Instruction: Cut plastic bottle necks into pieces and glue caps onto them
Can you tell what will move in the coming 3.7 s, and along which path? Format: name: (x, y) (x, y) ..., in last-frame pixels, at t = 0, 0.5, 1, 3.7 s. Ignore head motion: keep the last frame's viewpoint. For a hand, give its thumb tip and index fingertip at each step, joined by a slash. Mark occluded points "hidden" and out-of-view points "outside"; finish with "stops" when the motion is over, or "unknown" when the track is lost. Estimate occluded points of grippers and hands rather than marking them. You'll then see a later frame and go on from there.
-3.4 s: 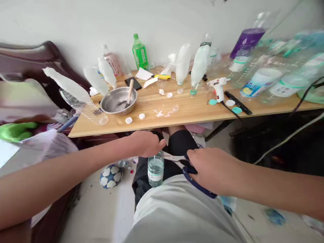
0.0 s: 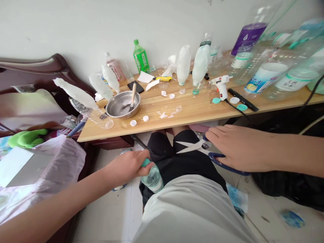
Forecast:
small clear plastic bottle with white-green label: (153, 178) (152, 180) (163, 172) (191, 170)
teal bottle cap with neck: (146, 163) (140, 160) hidden hidden
left hand: (153, 162)/(146, 163) (146, 155)/(138, 165) (148, 145)/(145, 156) (179, 143)/(175, 147)

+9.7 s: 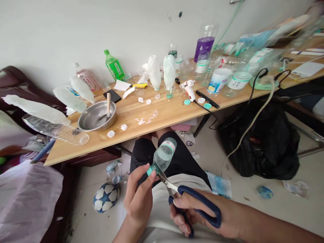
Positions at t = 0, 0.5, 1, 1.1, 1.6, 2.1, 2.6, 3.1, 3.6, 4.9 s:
blue-handled scissors: (176, 194) (176, 191) (171, 184) (170, 183) (165, 179) (160, 174) (159, 170) (160, 170) (160, 151) (197, 6)
small clear plastic bottle with white-green label: (164, 154) (164, 163) (162, 158) (162, 158) (162, 158) (162, 158) (162, 158) (162, 158) (148, 155) (194, 46)
teal bottle cap with neck: (152, 172) (153, 179) (149, 168) (148, 168) (142, 165) (141, 160) (144, 157) (141, 157) (131, 155) (145, 146)
left hand: (148, 177)/(153, 175) (156, 182)/(151, 181) (152, 173)/(145, 166) (151, 172)/(145, 166) (146, 170)/(140, 164) (142, 163)/(140, 158) (144, 160)/(143, 154) (140, 158)/(139, 153) (128, 158)/(129, 152) (143, 143)/(146, 143)
right hand: (172, 201)/(176, 217) (172, 203)/(181, 203) unknown

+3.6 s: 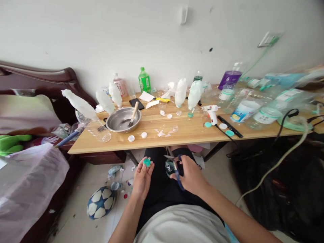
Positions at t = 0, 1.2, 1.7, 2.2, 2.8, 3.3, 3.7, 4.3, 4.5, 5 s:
blue-handled scissors: (176, 166) (236, 50) (222, 77) (245, 54) (176, 176) (178, 179) (181, 180) (184, 180) (187, 179) (183, 184)
small clear plastic bottle with white-green label: (170, 167) (227, 78) (219, 92) (223, 95) stops
teal bottle cap with neck: (147, 163) (158, 157) (159, 155) (160, 154) (156, 159) (157, 163) (160, 169) (158, 166) (156, 167) (165, 175)
left hand: (144, 165)/(145, 159) (157, 154)/(159, 154) unknown
right hand: (172, 173)/(177, 165) (231, 59)/(239, 61) (219, 82)/(224, 83) (238, 66)/(245, 61) (181, 184)/(182, 183) (184, 187)/(185, 186) (186, 185)/(188, 187) (188, 183)/(193, 187) (192, 182)/(198, 187) (184, 192)/(188, 189)

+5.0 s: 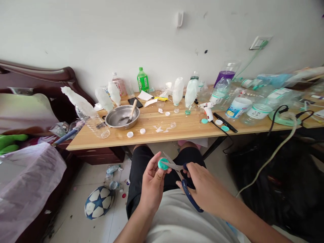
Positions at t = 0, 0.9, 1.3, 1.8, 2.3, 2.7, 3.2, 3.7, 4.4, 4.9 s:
blue-handled scissors: (181, 174) (195, 170) (185, 179) (188, 183) (191, 181) (189, 186) (199, 186) (190, 186) (189, 190) (194, 182)
teal bottle cap with neck: (163, 164) (167, 164) (169, 166) (168, 167) (173, 167) (171, 172) (168, 175) (166, 168) (167, 169) (172, 166)
left hand: (163, 167)/(160, 155) (162, 161)/(170, 159) (162, 163)/(170, 163) (162, 160)/(170, 168) (168, 162)/(173, 165) (167, 168)/(175, 175) (163, 164)/(175, 183) (170, 174)/(163, 165) (172, 173)/(166, 166) (170, 169)/(168, 163)
right hand: (182, 181)/(186, 179) (193, 176)/(199, 175) (184, 184)/(190, 181) (191, 185)/(198, 190) (190, 190)/(194, 185) (188, 190)/(195, 191) (201, 187)/(210, 191) (190, 200)/(194, 191) (188, 193)/(199, 200) (192, 194)/(192, 188)

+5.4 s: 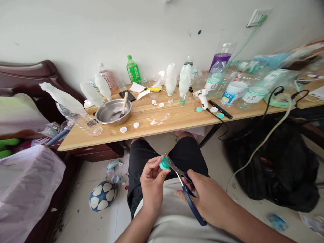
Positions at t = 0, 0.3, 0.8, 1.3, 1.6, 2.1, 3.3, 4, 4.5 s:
blue-handled scissors: (182, 180) (182, 180) (185, 173) (183, 178) (189, 169) (185, 177) (188, 178) (189, 178) (186, 182)
left hand: (169, 170)/(160, 164) (167, 168)/(159, 164) (162, 167)/(155, 156) (164, 166)/(160, 157) (162, 165)/(165, 159) (164, 166)/(168, 160) (158, 162)/(165, 170) (155, 161)/(158, 162) (168, 169)/(166, 163)
right hand: (179, 190)/(190, 190) (181, 183)/(193, 191) (187, 187)/(190, 181) (180, 180)/(190, 183) (187, 175)/(194, 177) (182, 181)/(192, 182) (194, 181)/(198, 184) (191, 189)/(196, 184) (187, 193)/(191, 189)

